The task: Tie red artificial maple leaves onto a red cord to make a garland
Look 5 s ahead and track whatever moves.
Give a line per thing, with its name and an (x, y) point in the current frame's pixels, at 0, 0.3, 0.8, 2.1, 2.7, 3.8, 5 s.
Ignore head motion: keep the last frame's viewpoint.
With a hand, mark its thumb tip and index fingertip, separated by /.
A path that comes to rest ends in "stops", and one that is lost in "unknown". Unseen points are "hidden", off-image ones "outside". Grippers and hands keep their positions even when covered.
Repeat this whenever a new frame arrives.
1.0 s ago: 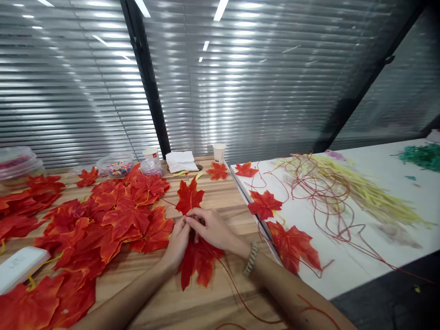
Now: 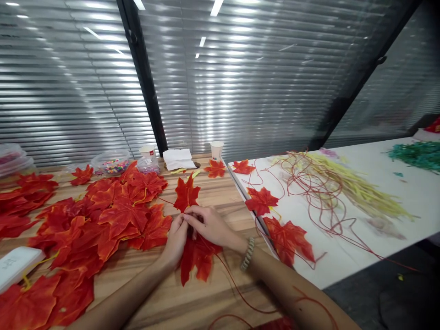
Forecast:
red cord: (233, 282) (230, 282) (225, 274) (219, 272) (223, 274) (220, 266) (223, 272)
left hand: (193, 214)/(193, 223) (194, 213)/(194, 221) (190, 211)/(192, 223) (190, 220)/(190, 221) (188, 212)/(191, 225) (187, 219)/(188, 232) (187, 216)/(189, 226)
right hand: (186, 217)/(181, 221) (187, 215)/(182, 216) (190, 212)/(183, 212) (183, 225)/(174, 221) (191, 210)/(185, 209) (191, 214)/(182, 213) (191, 213)/(183, 213)

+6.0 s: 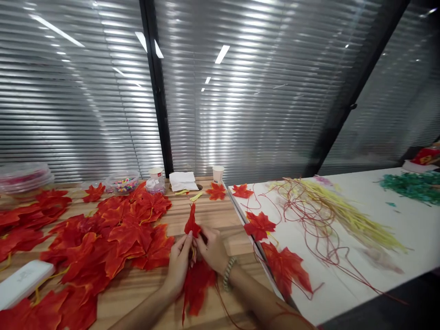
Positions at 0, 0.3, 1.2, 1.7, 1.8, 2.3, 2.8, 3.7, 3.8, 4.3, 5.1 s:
red maple leaves joined by a yellow stem: (196, 262) (200, 263) (196, 270) (195, 274) (196, 275) (197, 265) (186, 240) (190, 249) (190, 248) (187, 235) (176, 266)
red cord: (222, 299) (229, 295) (228, 300) (237, 311) (237, 311) (238, 305) (228, 279) (237, 288) (238, 290) (244, 295) (247, 281)
left hand: (194, 235)/(195, 249) (196, 237)/(197, 250) (201, 240)/(202, 246) (198, 244)/(199, 254) (198, 242)/(199, 254) (200, 245)/(201, 257) (190, 235)/(193, 233) (188, 229)/(190, 232) (185, 228)/(184, 231) (180, 224)/(176, 227) (179, 228)/(185, 231)
right hand: (198, 234)/(191, 232) (201, 231)/(192, 228) (202, 232)/(195, 227) (200, 230)/(198, 236) (198, 231)/(199, 239) (199, 236)/(200, 241) (194, 238)/(192, 234) (197, 227)/(198, 236) (196, 228)/(195, 236) (191, 236)/(188, 237) (196, 219)/(192, 226)

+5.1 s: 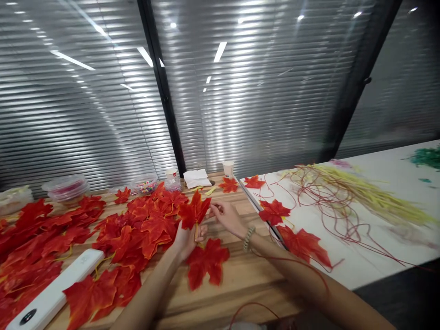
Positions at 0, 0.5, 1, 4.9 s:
red maple leaves joined by a yellow stem: (201, 240) (212, 248) stops
red cord: (265, 257) (248, 248) (240, 239) (257, 248)
left hand: (199, 215)/(204, 217) (174, 198)/(186, 195) (288, 252)/(281, 221) unknown
right hand: (213, 207)/(209, 213) (202, 194)/(210, 199) (207, 209)/(213, 214) (240, 189)/(243, 193)

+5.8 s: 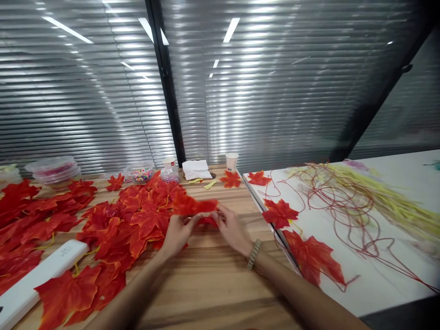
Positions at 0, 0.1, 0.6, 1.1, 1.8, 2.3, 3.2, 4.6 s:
red maple leaves joined by a yellow stem: (197, 210) (193, 206) (190, 212) (198, 211) (204, 219) (204, 219) (203, 219) (200, 228)
red cord: (225, 220) (218, 221) (221, 223) (223, 217) (228, 206) (221, 205) (226, 204) (217, 207)
left hand: (201, 215)/(201, 217) (199, 212)/(198, 215) (190, 207)/(195, 210) (202, 220)/(200, 205) (210, 226)/(213, 216) (208, 220)/(211, 217) (206, 224)/(209, 218) (185, 203)/(182, 209)
right hand: (214, 211)/(208, 207) (210, 216)/(204, 212) (214, 217)/(210, 217) (220, 212)/(211, 206) (229, 201)/(220, 205) (221, 204)/(215, 204) (224, 211)/(217, 207) (215, 215)/(208, 212)

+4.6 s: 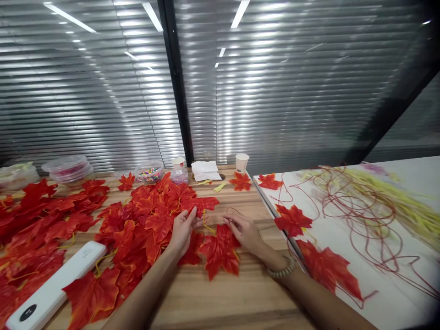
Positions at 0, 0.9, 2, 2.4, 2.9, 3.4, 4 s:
red maple leaves joined by a yellow stem: (212, 233) (233, 259) (244, 275) (243, 271) stops
red cord: (230, 214) (238, 210) (243, 217) stops
left hand: (199, 209)/(195, 215) (218, 223)/(219, 222) (245, 267)/(252, 241) (240, 273)/(244, 244) unknown
right hand: (229, 222)/(221, 218) (230, 216)/(225, 211) (238, 218)/(233, 219) stops

